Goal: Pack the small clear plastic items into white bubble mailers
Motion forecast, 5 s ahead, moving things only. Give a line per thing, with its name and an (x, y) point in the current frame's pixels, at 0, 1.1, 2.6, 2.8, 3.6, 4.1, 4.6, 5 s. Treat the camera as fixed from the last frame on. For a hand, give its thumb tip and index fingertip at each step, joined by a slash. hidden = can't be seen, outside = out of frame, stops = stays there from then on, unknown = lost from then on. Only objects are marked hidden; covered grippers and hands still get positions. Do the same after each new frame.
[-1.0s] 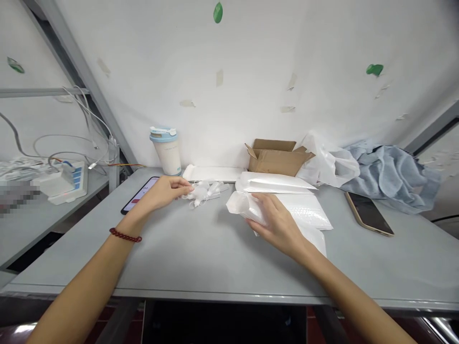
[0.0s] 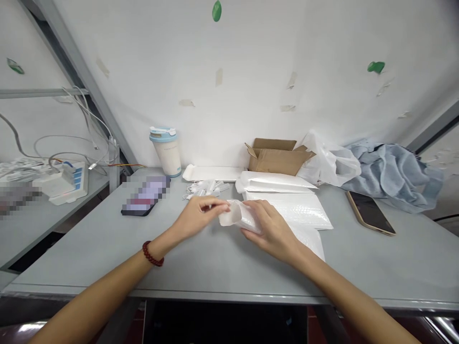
white bubble mailer: (275, 227) (278, 226) (264, 232) (263, 234) (278, 221) (284, 222) (285, 203) (289, 205)
left hand: (227, 205)/(231, 210) (203, 188)/(200, 196) (226, 212)/(214, 226) (225, 212)/(212, 228) (238, 221)/(234, 231) (233, 229)/(245, 215) (244, 216)/(234, 235) (261, 193)/(262, 221)
right hand: (245, 228)/(242, 206) (247, 225)/(244, 203) (244, 243)/(236, 210) (256, 243)/(234, 216) (252, 234)/(237, 224) (258, 229)/(243, 221) (256, 232)/(257, 231) (262, 215)/(268, 216)

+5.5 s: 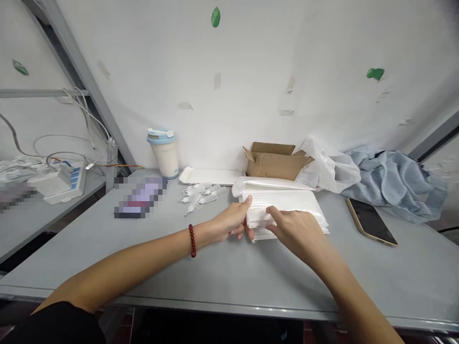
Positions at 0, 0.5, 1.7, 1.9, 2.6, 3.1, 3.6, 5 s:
white bubble mailer: (210, 177) (217, 176) (206, 169) (205, 168) (237, 200) (254, 222) (260, 245) (261, 248)
left hand: (254, 196)/(257, 222) (214, 179)/(213, 179) (206, 164)/(207, 166) (198, 166)/(201, 168) (216, 205)/(218, 194) (214, 206)/(216, 206) (228, 221)/(219, 226) (203, 204)/(201, 205)
right hand: (275, 222)/(275, 222) (277, 216)/(275, 219) (253, 218)/(253, 221) (254, 217)/(250, 209) (268, 212)/(258, 212) (245, 234)/(242, 201) (238, 254)/(226, 218) (240, 243)/(232, 218)

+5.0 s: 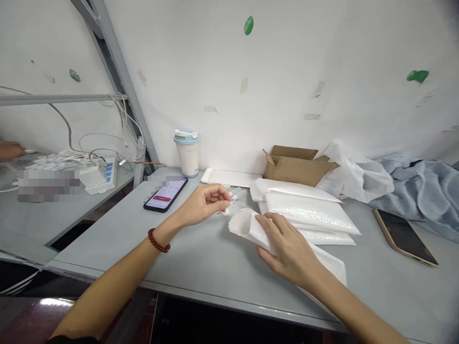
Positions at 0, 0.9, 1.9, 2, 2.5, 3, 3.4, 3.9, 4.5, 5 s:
small clear plastic item: hidden (232, 200) (248, 216) hidden hidden hidden hidden hidden hidden hidden
small clear plastic item: hidden hidden hidden hidden (235, 204) (250, 214) hidden hidden hidden hidden
left hand: (231, 203)/(229, 204) (226, 201)/(230, 202) (243, 217)/(248, 221) (242, 210)/(251, 207) (234, 211)/(236, 201) (248, 214)/(248, 215) (218, 188)/(219, 186) (211, 188)/(215, 189) (208, 183)/(210, 183) (210, 188)/(210, 183)

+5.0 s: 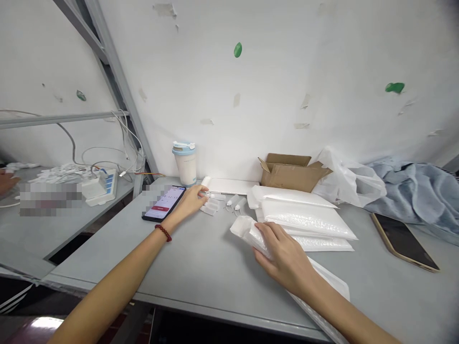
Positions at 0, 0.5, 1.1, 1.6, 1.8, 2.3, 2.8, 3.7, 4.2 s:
white bubble mailer: (290, 262) (290, 263) (290, 262) (293, 262) (293, 262) (291, 269) (288, 265) (270, 261) (273, 265)
small clear plastic item: (213, 196) (217, 197) (231, 210) (235, 223) (236, 221) hidden hidden hidden hidden
left hand: (207, 197)/(208, 191) (208, 199)/(211, 201) (220, 203)/(219, 206) (230, 220)/(229, 224) (232, 219)/(231, 224) (241, 244)/(234, 255) (241, 227)/(240, 211) (232, 232)/(226, 236) (231, 239)/(232, 243)
right hand: (259, 247)/(255, 227) (258, 247)/(254, 228) (259, 247)/(254, 228) (258, 247)/(253, 229) (258, 248)/(253, 232) (254, 256)/(247, 238) (254, 252)/(250, 233) (237, 286)/(231, 246) (232, 296)/(232, 251)

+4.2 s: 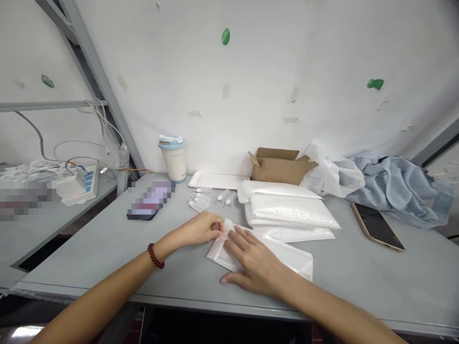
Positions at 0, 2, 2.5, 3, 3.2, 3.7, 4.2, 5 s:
white bubble mailer: (261, 256) (303, 235) (283, 187) (285, 183) stops
white bubble mailer: (218, 181) (218, 181) (218, 181) (218, 181) (225, 181) (222, 176) (214, 179) (228, 234)
left hand: (221, 233)/(222, 238) (241, 191)/(231, 201) (251, 181)/(248, 189) (224, 186)/(223, 183) (223, 185)/(223, 189) (217, 176)/(220, 179) (203, 189)/(207, 194) (205, 198)/(210, 196)
right hand: (222, 288)/(222, 245) (265, 212)/(250, 229) (250, 221)/(248, 233) (242, 238)/(243, 250) (243, 239)/(246, 253) (248, 235)/(247, 246) (268, 199)/(263, 192) (240, 263)/(227, 223)

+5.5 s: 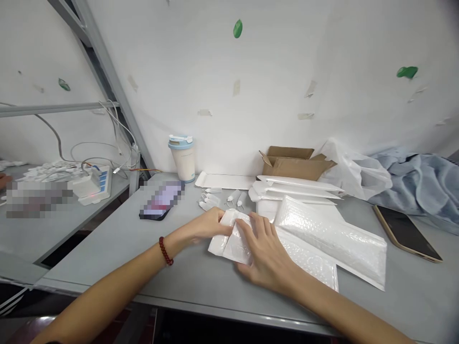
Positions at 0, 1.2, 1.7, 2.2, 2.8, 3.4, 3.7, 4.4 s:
white bubble mailer: (274, 255) (283, 247) (291, 246) (299, 254) (320, 271) (314, 282) (326, 289) (316, 279)
small clear plastic item: hidden (219, 198) (228, 209) hidden hidden hidden hidden hidden
small clear plastic item: (233, 197) (233, 197) (233, 197) (233, 197) (234, 195) (218, 221) (234, 226) hidden
left hand: (235, 233)/(233, 234) (220, 200)/(219, 195) (225, 202)/(224, 199) (230, 209)/(228, 219) (227, 193)/(227, 198) (219, 214)/(214, 221) (237, 232)/(237, 235) (236, 198)/(232, 203)
right hand: (244, 259)/(237, 223) (252, 245)/(245, 222) (252, 243)/(248, 220) (252, 245)/(247, 221) (252, 248)/(245, 225) (251, 249)/(244, 226) (250, 251)/(242, 230) (249, 253)/(244, 229)

